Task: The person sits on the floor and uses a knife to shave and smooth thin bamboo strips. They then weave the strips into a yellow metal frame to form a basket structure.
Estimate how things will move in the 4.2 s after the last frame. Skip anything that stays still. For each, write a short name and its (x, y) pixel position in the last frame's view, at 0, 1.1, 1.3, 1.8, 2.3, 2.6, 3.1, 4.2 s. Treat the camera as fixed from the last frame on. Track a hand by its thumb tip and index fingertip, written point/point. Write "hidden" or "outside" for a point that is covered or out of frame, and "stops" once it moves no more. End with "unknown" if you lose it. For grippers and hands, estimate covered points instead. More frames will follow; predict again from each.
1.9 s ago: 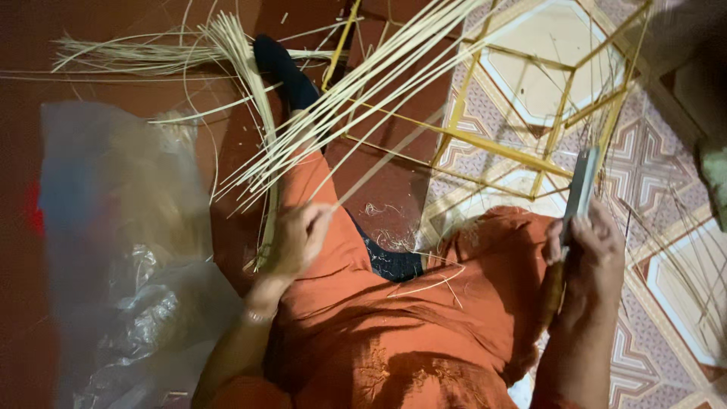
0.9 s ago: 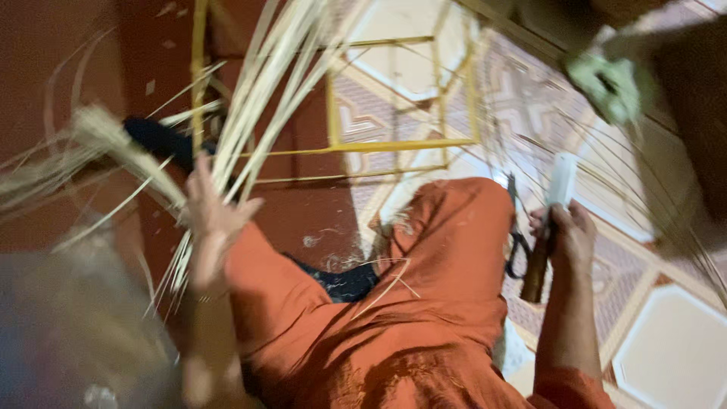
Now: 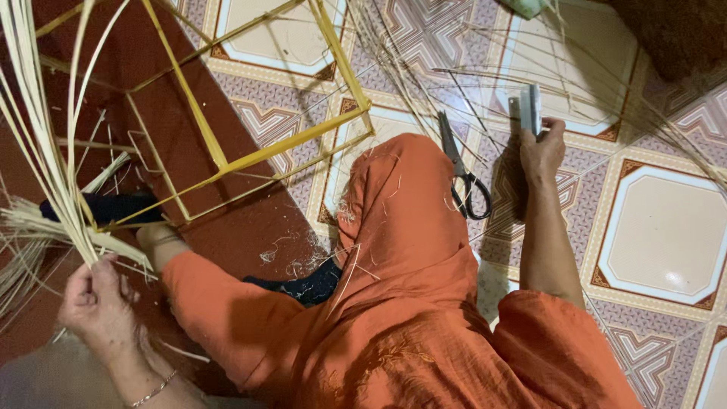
knife with wooden handle: (532, 142) (510, 147) stops
bundle of thin bamboo strips: (55, 170) (104, 258) (107, 269) (108, 284) (94, 280) (54, 306) (107, 230) (171, 136)
left hand: (104, 260)/(113, 255) (142, 283)/(146, 280) (144, 288)/(148, 284) (151, 298)/(157, 290) (142, 309)/(154, 293) (98, 304)/(113, 288) (129, 217)/(128, 197) (295, 195)/(302, 181)
right hand: (526, 121)/(547, 112) (336, 235)/(329, 235) (323, 204)/(307, 188) (327, 210)/(322, 215) (277, 255)/(254, 251) (272, 250)/(268, 247) (269, 216)/(246, 239) (251, 169)/(253, 174)

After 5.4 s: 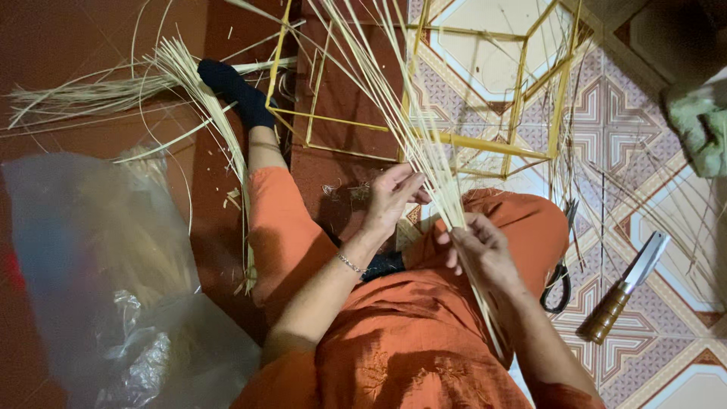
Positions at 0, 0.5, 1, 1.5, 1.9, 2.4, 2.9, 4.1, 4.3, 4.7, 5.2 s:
bundle of thin bamboo strips: (420, 148) (423, 163) (422, 163) (419, 164) (415, 163) (408, 165) (403, 166) (388, 166) (389, 163) stops
left hand: (424, 177)/(428, 172) (403, 189)/(404, 181) (402, 190)/(400, 182) (409, 172)/(407, 176) (404, 178)/(407, 169) (402, 180)/(402, 177) (412, 180)/(415, 177) (412, 177)/(415, 172) (418, 176)/(419, 178) (414, 180)/(417, 171) (422, 174)/(425, 176)
right hand: (460, 229)/(453, 226) (452, 233)/(449, 232) (454, 230)/(449, 228) (448, 236)/(449, 231) (444, 228)/(443, 221) (442, 218)/(439, 212) (440, 223)/(438, 213) (440, 217)/(439, 211) (439, 219)/(441, 210) (446, 212)/(442, 212) (447, 212)/(445, 214)

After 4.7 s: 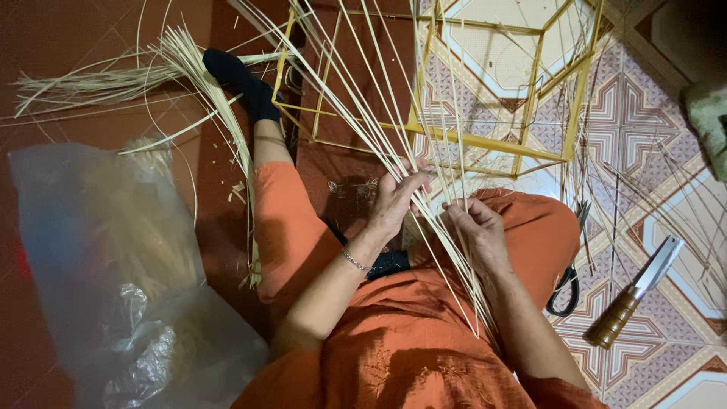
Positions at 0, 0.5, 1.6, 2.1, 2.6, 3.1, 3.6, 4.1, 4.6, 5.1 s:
bundle of thin bamboo strips: (398, 159) (402, 158) (414, 139) (414, 132) (688, 149) (667, 207) (624, 189) (607, 188) (597, 181) (614, 101)
yellow metal basket frame: (434, 70) (434, 70) (434, 70) (434, 70) (434, 70) (438, 67) (421, 65) (409, 76) (409, 76) (416, 72)
left hand: (423, 177)/(426, 169) (431, 172)/(433, 174) (439, 161)/(452, 152) (434, 149)/(445, 147) (388, 140)/(379, 118) (391, 146)/(386, 137) (406, 136)/(401, 132) (478, 181)/(481, 161) (474, 183)/(503, 174) (470, 187)/(471, 179)
right hand: (454, 210)/(450, 210) (455, 210)/(453, 212) (429, 228)/(421, 222) (445, 235)/(429, 234) (653, 211)/(643, 201) (641, 263)/(634, 254) (599, 252)/(595, 244) (590, 237)/(589, 229) (585, 229)/(609, 220) (589, 105)/(576, 119)

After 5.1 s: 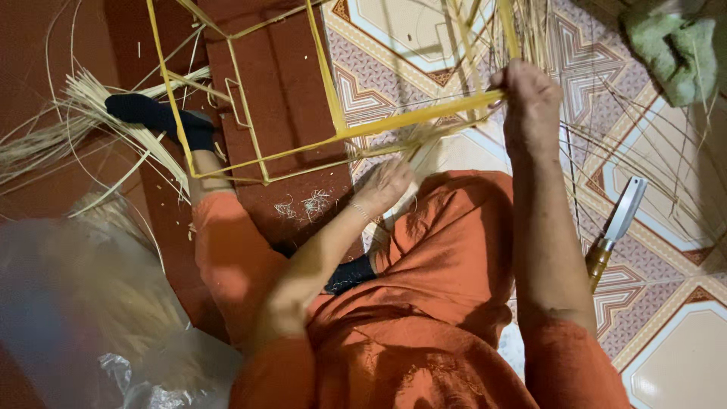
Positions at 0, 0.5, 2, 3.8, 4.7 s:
yellow metal basket frame: (329, 62) (336, 58) (327, 29) (416, 62) (322, 45)
left hand: (418, 169)/(418, 161) (381, 206)/(372, 161) (409, 96)/(406, 71) (363, 174)/(392, 161) (370, 109)/(362, 107)
right hand: (512, 60)/(502, 79) (619, 21)/(585, 65) (598, 48)/(562, 72) (608, 64)/(586, 74) (586, 67)/(545, 100)

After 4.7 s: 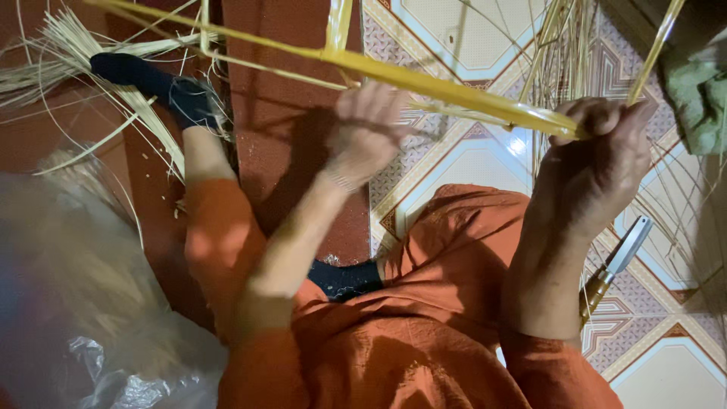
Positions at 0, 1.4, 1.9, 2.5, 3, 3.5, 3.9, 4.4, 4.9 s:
yellow metal basket frame: (369, 40) (382, 39) (386, 26) (384, 25) (382, 23) (383, 26) (399, 15) (394, 19) (386, 24)
left hand: (398, 111)/(388, 106) (271, 143)/(266, 134) (424, 130)/(430, 127) (440, 118)/(440, 114) (437, 122)/(425, 129) (438, 126)/(437, 126) (440, 101)/(441, 91) (393, 79)/(386, 91) (389, 108)/(379, 98)
right hand: (649, 118)/(598, 141) (601, 93)/(570, 119) (572, 100)/(553, 88) (480, 119)/(462, 122) (494, 115)/(486, 105) (537, 108)/(506, 97) (568, 99)/(539, 88) (565, 100)/(536, 88) (550, 99)/(517, 94)

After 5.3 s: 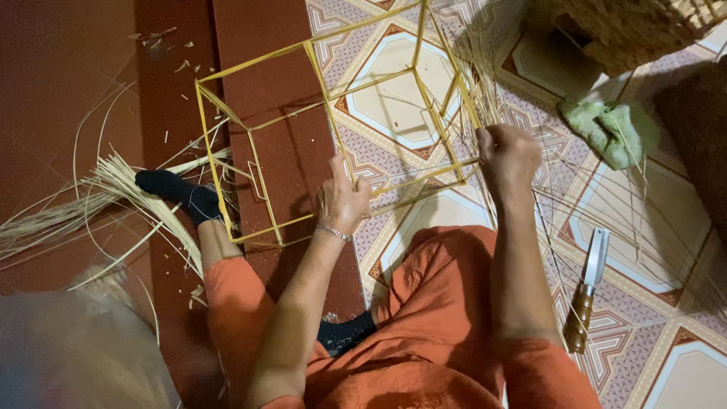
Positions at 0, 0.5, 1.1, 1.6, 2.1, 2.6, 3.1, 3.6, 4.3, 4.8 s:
bundle of thin bamboo strips: (491, 114) (491, 114) (491, 114) (506, 150) (515, 200) (515, 200) (515, 200) (515, 200) hidden hidden
yellow metal basket frame: (337, 127) (336, 126) (338, 129) (321, 131) (323, 135) (322, 145) (319, 139) (336, 118) (313, 138) (333, 153)
left hand: (359, 179)/(341, 154) (363, 179)/(355, 179) (355, 186)/(351, 194) (331, 203)/(332, 205) (321, 212)/(320, 218) (338, 204)/(330, 191) (368, 194)/(369, 198) (349, 181)/(345, 191) (325, 178)/(314, 168) outside
right hand: (486, 128)/(487, 136) (455, 90)/(462, 102) (476, 113)/(475, 99) (469, 158)/(480, 134) (450, 167)/(451, 154) (456, 147)/(460, 137) (418, 170)/(420, 147) (374, 170)/(382, 170) (384, 140)/(389, 138) (389, 137)/(399, 136)

